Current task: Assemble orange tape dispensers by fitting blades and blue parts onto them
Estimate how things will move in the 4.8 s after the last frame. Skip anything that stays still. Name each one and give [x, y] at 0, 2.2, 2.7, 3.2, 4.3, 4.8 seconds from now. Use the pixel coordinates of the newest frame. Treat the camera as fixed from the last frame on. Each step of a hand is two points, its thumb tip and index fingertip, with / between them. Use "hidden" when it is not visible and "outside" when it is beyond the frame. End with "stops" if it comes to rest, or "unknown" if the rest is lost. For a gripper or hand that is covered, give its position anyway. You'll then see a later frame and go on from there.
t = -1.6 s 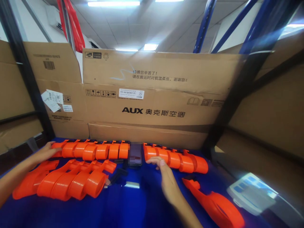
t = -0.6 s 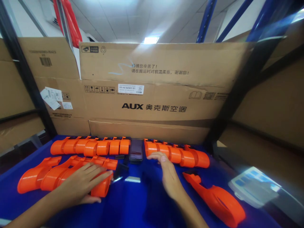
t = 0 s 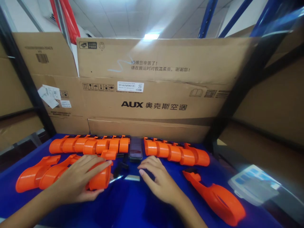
orange tape dispenser: [102, 174] [114, 164] hidden hidden [130, 183] [131, 180]
silver metal blade: hidden [133, 178] [133, 175] [140, 162] [149, 153] [145, 151]
left hand: [99, 182]/[110, 163] [116, 143]/[123, 149] unknown
right hand: [141, 170]/[138, 171] [138, 180]/[137, 179] [141, 174]/[139, 177] [145, 162]/[142, 162] [152, 154]/[154, 153] [153, 154]/[152, 150]

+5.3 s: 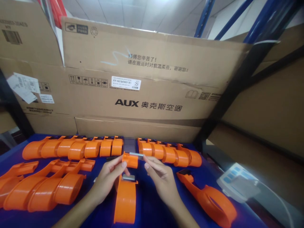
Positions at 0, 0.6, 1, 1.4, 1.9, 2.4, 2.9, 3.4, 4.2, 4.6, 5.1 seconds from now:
orange tape dispenser: [126, 193] [115, 182] [117, 183] [119, 185] [129, 195] [131, 197] [116, 191] [119, 193] [124, 198] stops
silver metal blade: [136, 155] [123, 147] [124, 148] [126, 151] [130, 155] [133, 159] [124, 151] [124, 152] [129, 159] stops
black plastic roller piece: hidden hidden [128, 168] [132, 171] [141, 158] [135, 163] [123, 155] [124, 156] [129, 164] stops
small blue plastic part: hidden hidden hidden hidden hidden hidden hidden [139, 179] [141, 170] [139, 176] [137, 175]
left hand: [126, 160]/[130, 165] [118, 152]/[120, 164] [118, 152]/[120, 163] [120, 154]/[122, 163] [130, 165]/[132, 159] [133, 171]/[133, 161] [122, 161]/[121, 160] [124, 160]/[123, 160] [130, 168]/[130, 163] stops
right hand: [145, 163]/[141, 156] [136, 169]/[132, 157] [134, 174]/[129, 167] [135, 173]/[130, 172] [146, 163]/[144, 156] [142, 168]/[137, 159] [140, 183]/[140, 173] [140, 177]/[137, 176] [137, 169]/[143, 177] [138, 174]/[145, 182] [139, 175]/[141, 181]

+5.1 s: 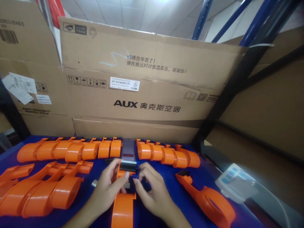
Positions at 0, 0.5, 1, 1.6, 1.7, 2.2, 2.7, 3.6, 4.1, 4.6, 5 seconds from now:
orange tape dispenser: [123, 202] [125, 201] [125, 207] [122, 207] [122, 207] [114, 196] [113, 197] [117, 196] [128, 206] [129, 199] [136, 183]
small blue plastic part: [136, 177] [135, 176] [138, 179] [132, 177] [132, 177] [115, 159] [114, 159] [115, 159] [127, 176] [121, 168] [123, 170]
blue plastic side plate: hidden hidden hidden hidden hidden hidden [158, 183] [148, 174] [146, 173] [141, 168] [141, 168]
left hand: [130, 172]/[129, 167] [130, 170]/[129, 164] [134, 181]/[133, 159] [133, 177]/[135, 167] [133, 178]/[135, 166] [115, 155]/[128, 161] [113, 156]/[127, 163] [115, 157]/[129, 161] [126, 174]/[134, 166] [122, 167]/[129, 159] [125, 170]/[124, 156]
right hand: [138, 177]/[139, 183] [137, 176]/[138, 183] [145, 174]/[138, 159] [136, 178]/[140, 170] [136, 178]/[141, 171] [149, 163]/[150, 168] [156, 189]/[156, 186] [148, 171]/[144, 172] [146, 166]/[144, 164] [143, 170]/[141, 166] [141, 175]/[139, 162]

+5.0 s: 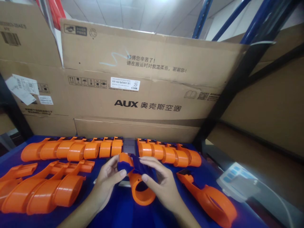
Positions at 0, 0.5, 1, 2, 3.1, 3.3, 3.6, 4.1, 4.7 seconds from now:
orange tape dispenser: [137, 181] [138, 181] [139, 180] [126, 168] [135, 168] [122, 162] [74, 153] [90, 180] [92, 188]
black plastic roller piece: hidden hidden hidden hidden [152, 141] [146, 142] [106, 133] hidden hidden
blue plastic side plate: [142, 167] [142, 167] [142, 168] [137, 177] [149, 155] [142, 154] [103, 144] hidden hidden
left hand: [126, 168]/[125, 155] [129, 170]/[128, 155] [128, 174]/[128, 156] [128, 173]/[125, 162] [132, 184]/[130, 157] [117, 168]/[117, 151] [79, 151]/[81, 144] [95, 186]/[92, 171] [100, 193]/[91, 182]
right hand: [142, 174]/[140, 161] [142, 172]/[140, 160] [142, 175]/[141, 158] [135, 185]/[137, 164] [153, 164]/[141, 155] [157, 161]/[142, 155] [157, 159]/[142, 158] [158, 160]/[141, 162] [160, 161]/[142, 166]

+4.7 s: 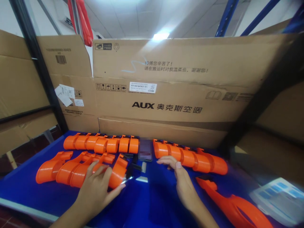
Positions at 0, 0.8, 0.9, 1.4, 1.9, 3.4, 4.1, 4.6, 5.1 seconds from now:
orange tape dispenser: [118, 174] [113, 173] [111, 172] stops
orange tape dispenser: [98, 173] [98, 173] [98, 173] [93, 168] [127, 165] [150, 177] [136, 172] [135, 172] [143, 177]
silver metal blade: [144, 167] [144, 167] [144, 167] [144, 167] hidden hidden [148, 168] [147, 168] [152, 162]
left hand: [121, 182]/[113, 172] [109, 184]/[108, 158] [100, 188]/[106, 160] [90, 178]/[103, 160] [126, 176]/[134, 152] [150, 153]/[153, 154] [136, 148]/[140, 156] [135, 148]/[140, 157] [140, 152]/[141, 155]
right hand: [178, 161]/[159, 164] [179, 161]/[159, 163] [179, 161]/[159, 163] [176, 161]/[158, 164] [135, 186]/[131, 175] [156, 152]/[155, 149] [153, 169]/[153, 171] [152, 169]/[151, 171] [154, 161]/[154, 162]

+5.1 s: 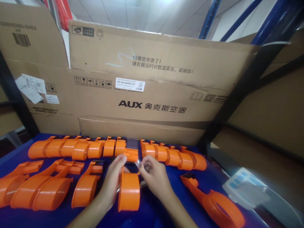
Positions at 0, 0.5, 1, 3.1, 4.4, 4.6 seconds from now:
orange tape dispenser: [129, 184] [127, 191] [126, 192] [129, 187] [112, 180] [114, 180]
silver metal blade: [139, 165] [143, 163] [147, 161] [141, 153] [119, 143] [121, 144]
left hand: [126, 156]/[127, 159] [128, 160]/[135, 160] [127, 160]/[134, 159] [126, 157]/[130, 158] [112, 149]/[122, 154] [114, 150]/[122, 156]
right hand: [141, 165]/[141, 165] [141, 164]/[140, 156] [140, 158]/[142, 162] [151, 155]/[147, 161] [134, 176]/[129, 169] [127, 187]/[126, 171]

